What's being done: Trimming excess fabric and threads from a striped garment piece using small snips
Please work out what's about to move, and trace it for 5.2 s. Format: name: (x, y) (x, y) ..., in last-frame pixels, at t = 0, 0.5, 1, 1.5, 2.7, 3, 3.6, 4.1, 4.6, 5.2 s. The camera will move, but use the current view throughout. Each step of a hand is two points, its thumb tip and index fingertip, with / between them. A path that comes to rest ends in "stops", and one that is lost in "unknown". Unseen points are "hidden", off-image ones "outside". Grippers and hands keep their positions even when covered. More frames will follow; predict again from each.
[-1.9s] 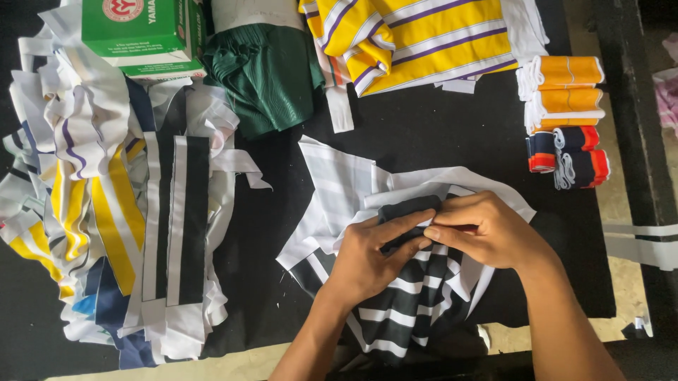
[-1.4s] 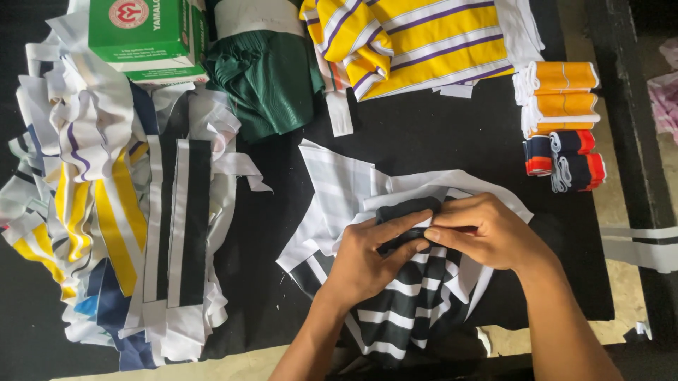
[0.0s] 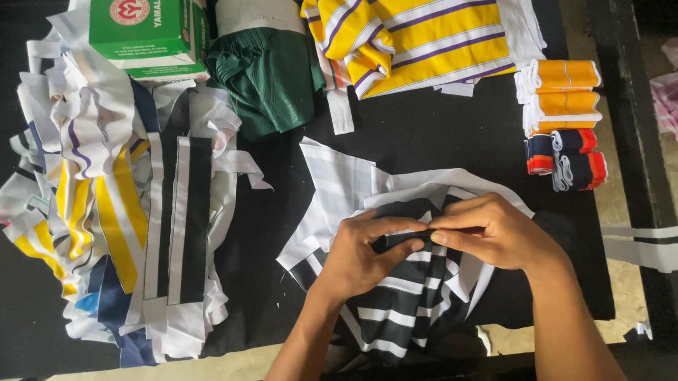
left hand: (422, 244)/(426, 225) (423, 244)/(429, 220) (426, 245)/(432, 219) (424, 247)/(429, 219) (420, 253)/(425, 220) (418, 256)/(425, 219) (422, 251)/(427, 210) (422, 255)/(426, 213) stops

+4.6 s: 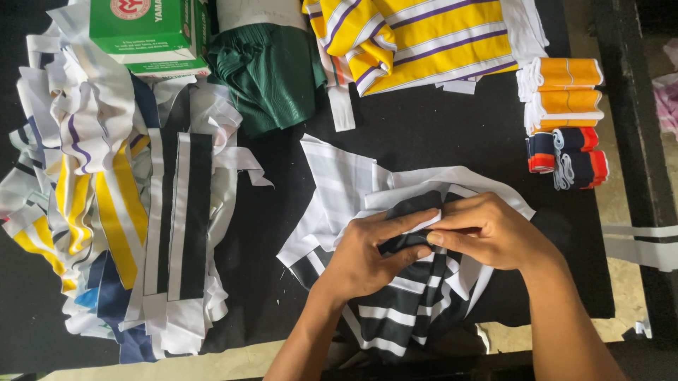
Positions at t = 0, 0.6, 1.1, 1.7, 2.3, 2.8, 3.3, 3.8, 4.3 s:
small black and red snips: hidden hidden (456, 223) (455, 217) (488, 203) (485, 202) (474, 203) (459, 212) (444, 221)
left hand: (423, 252)/(428, 212) (424, 252)/(430, 212) (416, 242)/(428, 198) (416, 242)/(426, 186) (400, 231)/(384, 230) (404, 224)/(390, 231) (426, 241)/(425, 225) (414, 227)/(416, 214) (412, 228)/(418, 206)
right hand: (436, 235)/(420, 236) (431, 234)/(416, 239) (435, 228)/(415, 228) (427, 232)/(413, 210) (459, 220)/(472, 230) (455, 214)/(468, 225) (448, 211)/(453, 218) (450, 195)/(429, 195) (436, 225)/(430, 229)

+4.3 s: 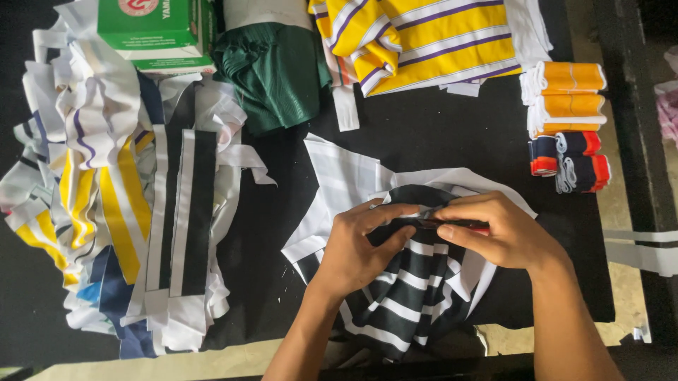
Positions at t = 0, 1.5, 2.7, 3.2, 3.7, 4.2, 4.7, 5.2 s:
small black and red snips: (447, 223) (450, 222) (450, 223) (452, 224) (452, 224) (450, 224) (464, 220) (497, 209)
left hand: (415, 229)/(422, 208) (423, 230)/(434, 209) (423, 229)/(436, 208) (424, 229)/(436, 206) (423, 230)/(436, 207) (420, 231)/(431, 202) (411, 227)/(412, 200) (388, 226)/(369, 235)
right hand: (439, 227)/(433, 231) (435, 224)/(419, 225) (434, 222)/(419, 223) (433, 225)/(418, 228) (437, 225)/(423, 232) (435, 227)/(430, 230) (418, 229)/(414, 204) (468, 229)/(467, 232)

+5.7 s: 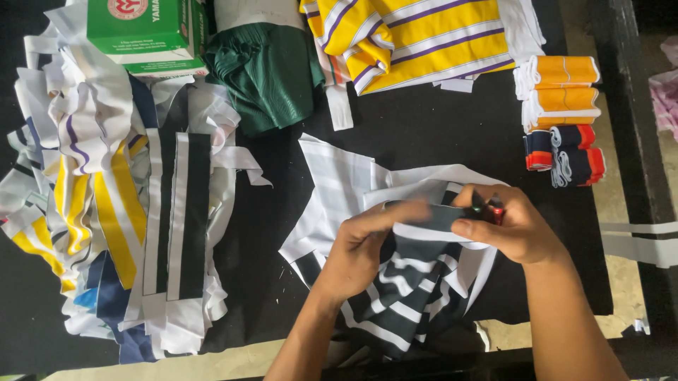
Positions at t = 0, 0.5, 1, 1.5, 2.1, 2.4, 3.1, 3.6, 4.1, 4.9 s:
small black and red snips: (487, 207) (474, 209) (464, 187) (456, 201) (446, 219) (451, 220) (454, 220) stops
left hand: (383, 237)/(425, 213) (429, 234)/(440, 218) (404, 230)/(430, 231) (416, 226)/(420, 209) (414, 220)/(413, 200) (415, 220)/(416, 198) (419, 223)/(426, 202) stops
right hand: (458, 226)/(467, 229) (446, 228)/(455, 238) (452, 197)/(448, 212) (460, 203)/(438, 211) (439, 224)/(426, 229) (437, 218)/(421, 230) (434, 219)/(418, 222) (434, 218)/(413, 216) stops

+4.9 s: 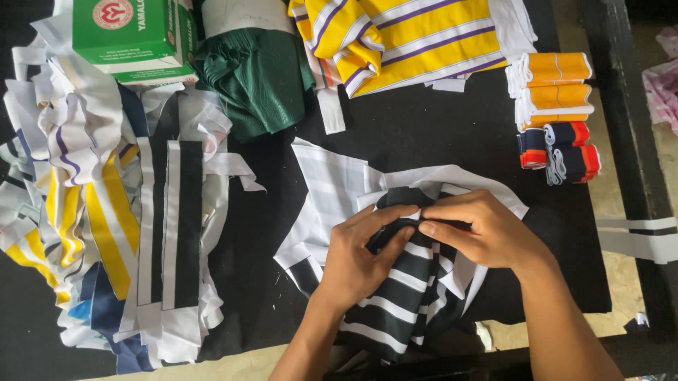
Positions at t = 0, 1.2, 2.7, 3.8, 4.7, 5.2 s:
left hand: (412, 229)/(419, 207) (413, 229)/(422, 207) (411, 230)/(420, 210) (415, 240)/(421, 216) stops
right hand: (426, 223)/(407, 220) (429, 227)/(411, 224) (428, 227)/(408, 230) (429, 231)/(410, 233) stops

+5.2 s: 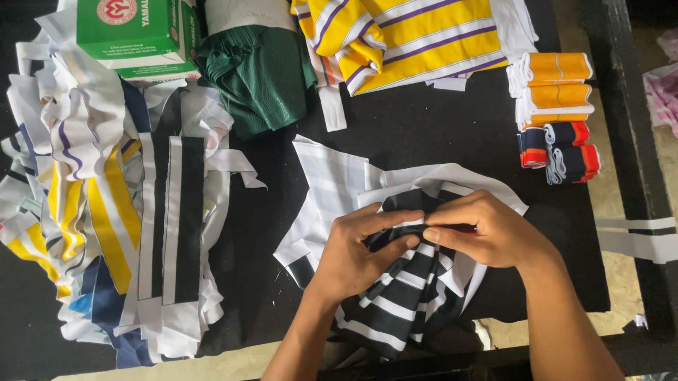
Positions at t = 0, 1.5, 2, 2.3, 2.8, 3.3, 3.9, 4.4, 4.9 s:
left hand: (419, 239)/(425, 211) (414, 235)/(423, 205) (415, 234)/(417, 220) (413, 237)/(415, 223) (413, 246)/(419, 225) (412, 247)/(420, 223) (410, 245)/(418, 220) (409, 246)/(418, 220) (397, 232)/(408, 218)
right hand: (426, 229)/(406, 232) (427, 226)/(408, 234) (426, 228)/(409, 238) (425, 230)/(405, 240) (428, 242)/(409, 241) (425, 241)/(405, 242) (419, 235)/(413, 252) (426, 235)/(410, 241) (428, 230)/(410, 238)

